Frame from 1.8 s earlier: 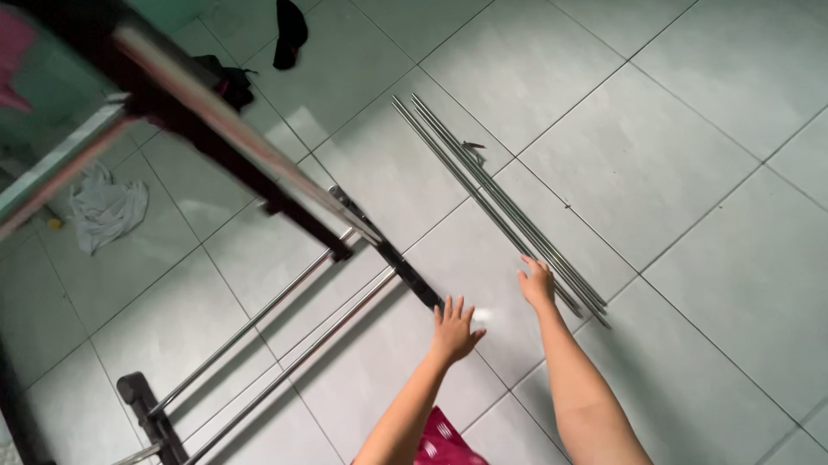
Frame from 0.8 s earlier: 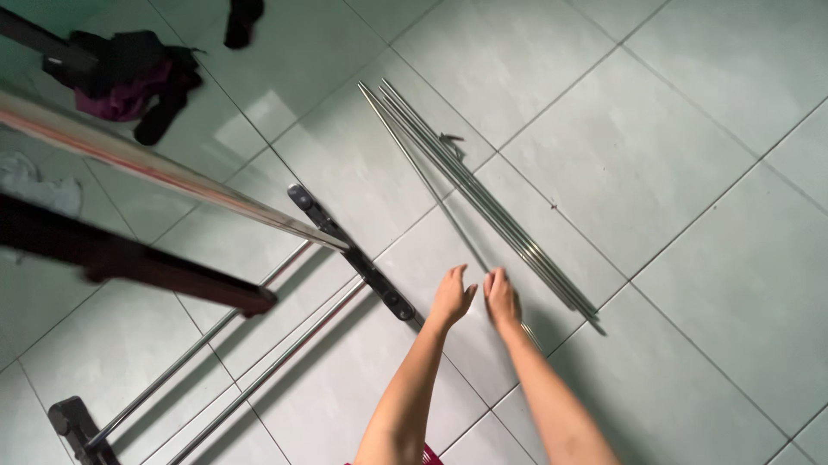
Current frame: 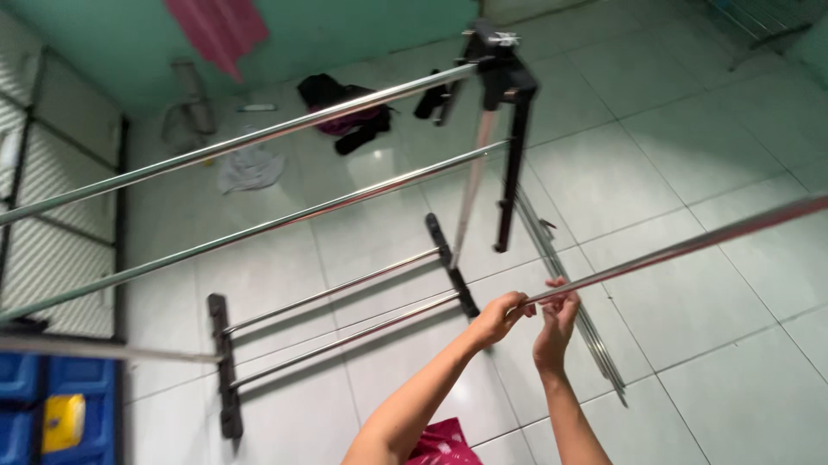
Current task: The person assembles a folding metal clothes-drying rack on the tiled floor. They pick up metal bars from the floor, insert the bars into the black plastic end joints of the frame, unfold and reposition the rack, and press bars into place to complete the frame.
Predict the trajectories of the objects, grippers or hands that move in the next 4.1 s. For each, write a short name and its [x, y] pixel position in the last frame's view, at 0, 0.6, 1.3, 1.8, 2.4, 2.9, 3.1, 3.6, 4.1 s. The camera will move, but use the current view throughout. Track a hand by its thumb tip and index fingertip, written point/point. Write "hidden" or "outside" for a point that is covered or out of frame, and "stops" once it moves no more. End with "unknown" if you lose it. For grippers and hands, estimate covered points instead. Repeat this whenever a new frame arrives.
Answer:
thin chrome metal rod: [647, 261] [373, 293] [267, 392] [252, 372] [252, 344] [250, 316] [250, 311] [256, 302] [265, 298]
folding metal drying rack with black joints: [304, 239] [304, 239] [304, 239] [304, 239] [273, 269] [274, 269] [275, 267] [283, 263] [286, 267]
left hand: [528, 312]/[530, 312] [259, 367]/[249, 375] [160, 396]/[157, 409] outside outside outside outside outside [173, 339]/[153, 308]
right hand: [544, 301]/[557, 282] [327, 313]/[318, 321] [172, 422]/[165, 406] [165, 404]/[157, 390] [171, 379]/[161, 368] [191, 343]/[184, 336] [186, 343]/[181, 335] [157, 346]/[149, 340] [164, 339]/[165, 327]

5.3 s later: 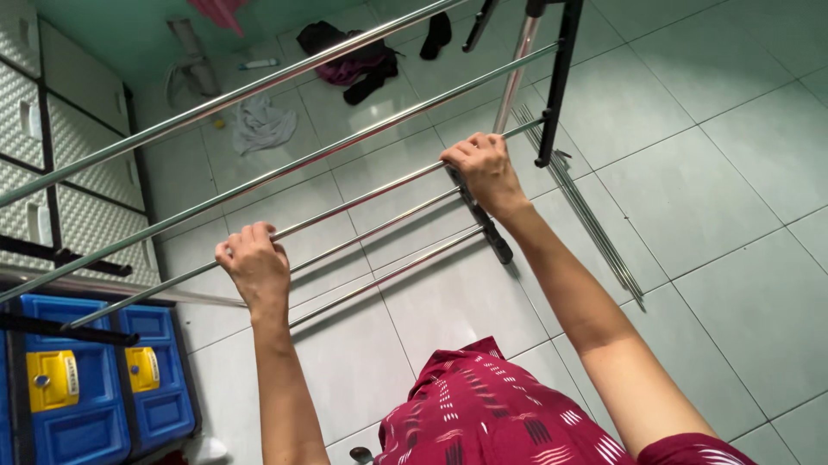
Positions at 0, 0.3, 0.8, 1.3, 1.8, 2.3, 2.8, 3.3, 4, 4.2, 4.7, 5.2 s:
thin chrome metal rod: hidden hidden hidden hidden hidden hidden hidden hidden [581, 172] [581, 172] [565, 157] [576, 140]
folding metal drying rack with black joints: [330, 200] [330, 200] [330, 200] [342, 192] [339, 192] [337, 192] [340, 189] [349, 173] stops
left hand: [273, 239]/[268, 223] [415, 207]/[411, 163] [446, 156]/[442, 153] [444, 156]/[440, 155] [444, 155]/[441, 155] [444, 153]/[441, 153] [447, 160]/[442, 151] [494, 172]/[490, 156] [558, 237]/[562, 226] [551, 242]/[554, 231] [545, 250]/[543, 242] [549, 205]/[550, 203]
right hand: [453, 162]/[445, 156] [450, 160]/[447, 154] [501, 141]/[510, 125] [538, 121]/[542, 110] [538, 117]/[545, 101] [535, 120]/[541, 103] [531, 125]/[544, 103] [558, 155]/[586, 133] [581, 235]/[593, 226] [577, 246]/[591, 230] [569, 241]/[573, 236] [540, 238]/[545, 231]

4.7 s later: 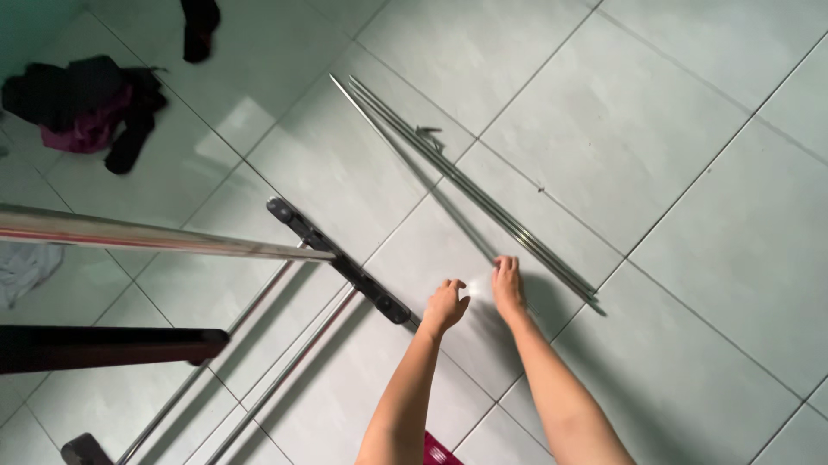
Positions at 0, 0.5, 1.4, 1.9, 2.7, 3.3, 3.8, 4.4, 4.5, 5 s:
thin chrome metal rod: [427, 180] [401, 205] outside outside outside outside outside outside outside outside
left hand: [468, 297]/[462, 283] [433, 272]/[435, 265] outside outside outside outside outside outside outside outside
right hand: [495, 267]/[498, 259] [438, 345]/[443, 324] outside outside outside outside outside outside outside outside

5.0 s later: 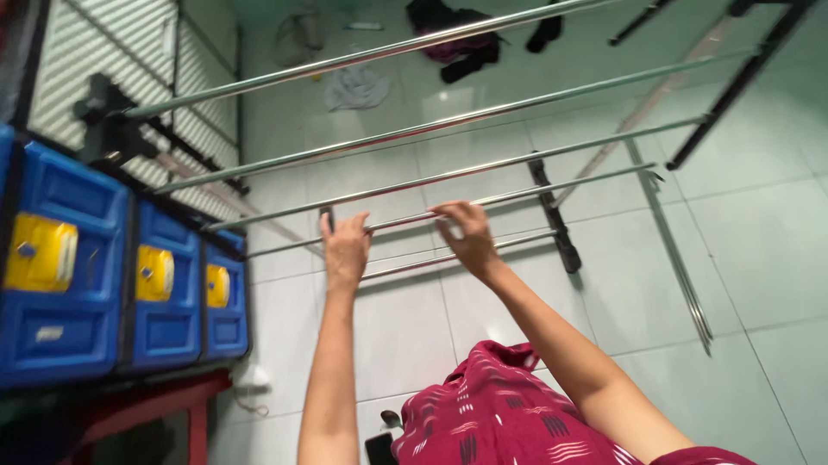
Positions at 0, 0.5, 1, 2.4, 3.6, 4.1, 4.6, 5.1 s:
thin chrome metal rod: [463, 172] [463, 172] [463, 172] [463, 172] [463, 172] [428, 162] stops
thin chrome metal rod: [450, 211] [434, 207] [423, 211] [441, 205] [441, 201] [433, 190] stops
folding metal drying rack with black joints: [446, 161] [446, 161] [436, 159] [439, 156] [399, 163] [396, 157] stops
left hand: [370, 234]/[365, 213] [480, 210]/[464, 186] [578, 186]/[570, 183] [438, 212]/[428, 195] [225, 255]/[208, 234] [210, 243]/[184, 218] [208, 241]/[183, 213] [171, 209]/[130, 184]
right hand: [438, 224]/[436, 213] [662, 190]/[682, 182] [646, 162]/[639, 159] [526, 184]/[533, 166] [289, 242]/[272, 224] [280, 203]/[278, 197] [276, 205]/[264, 185] [265, 149]/[259, 143]

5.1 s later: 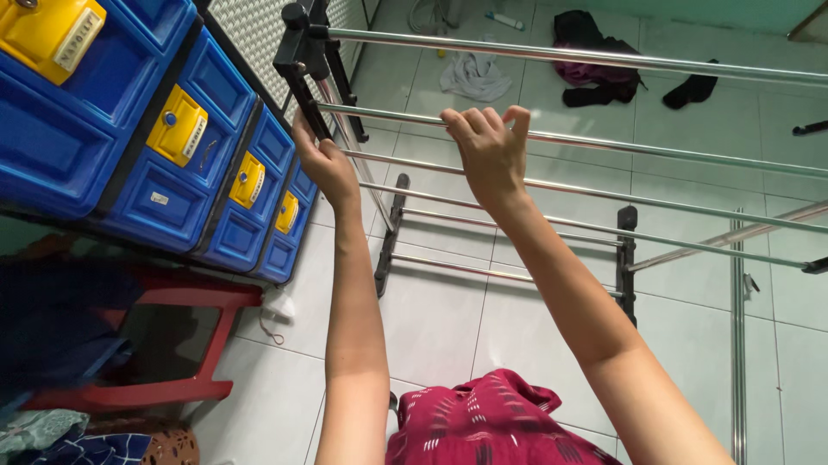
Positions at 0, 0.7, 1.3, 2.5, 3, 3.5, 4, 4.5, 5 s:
folding metal drying rack with black joints: [556, 174] [597, 183] [597, 183] [536, 174] [545, 174] [545, 174] [538, 170] [558, 181] [558, 181]
left hand: [320, 141]/[299, 105] [448, 170]/[423, 148] outside outside [479, 190]/[458, 170] [276, 148]/[257, 118] [298, 152]/[283, 113] [289, 137]/[273, 114] [301, 132]/[269, 116]
right hand: [444, 123]/[443, 115] [553, 175]/[579, 147] outside outside outside [361, 159]/[348, 124] [370, 127]/[352, 114] [409, 164]/[412, 118] outside

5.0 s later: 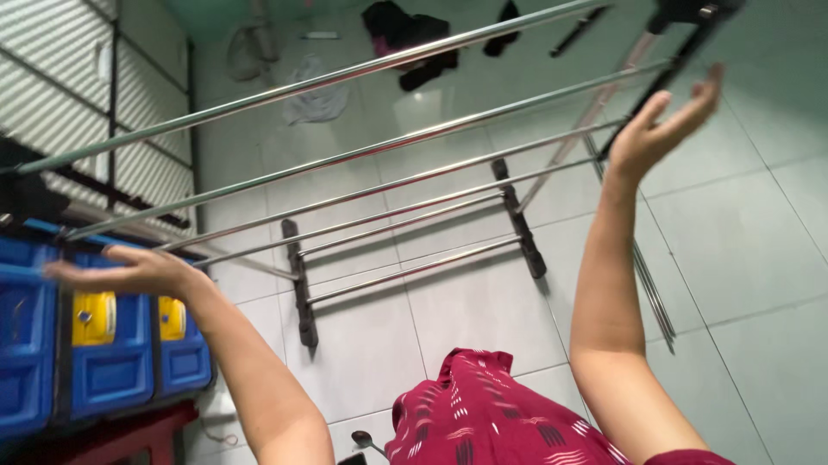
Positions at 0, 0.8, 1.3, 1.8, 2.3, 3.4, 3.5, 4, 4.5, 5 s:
thin chrome metal rod: [397, 213] [397, 213] [397, 213] [397, 213] [397, 213] [418, 204] [409, 206] [394, 212] [397, 210] [410, 207]
left hand: [97, 251]/[44, 254] [476, 117]/[463, 88] [416, 142]/[396, 152] [409, 142]/[391, 151] [552, 178]/[552, 144] [572, 164]/[577, 145] [560, 179]/[560, 156] [541, 171]/[536, 173] [492, 201]/[489, 179] [216, 302]/[184, 299]
right hand: [673, 90]/[720, 69] [647, 91]/[675, 56] [641, 96]/[668, 64] [636, 107]/[655, 69] [636, 126]/[633, 107] [615, 156]/[615, 132] [615, 161]/[613, 136] [604, 174]/[601, 148] [533, 186]/[540, 172] [270, 273]/[244, 254]

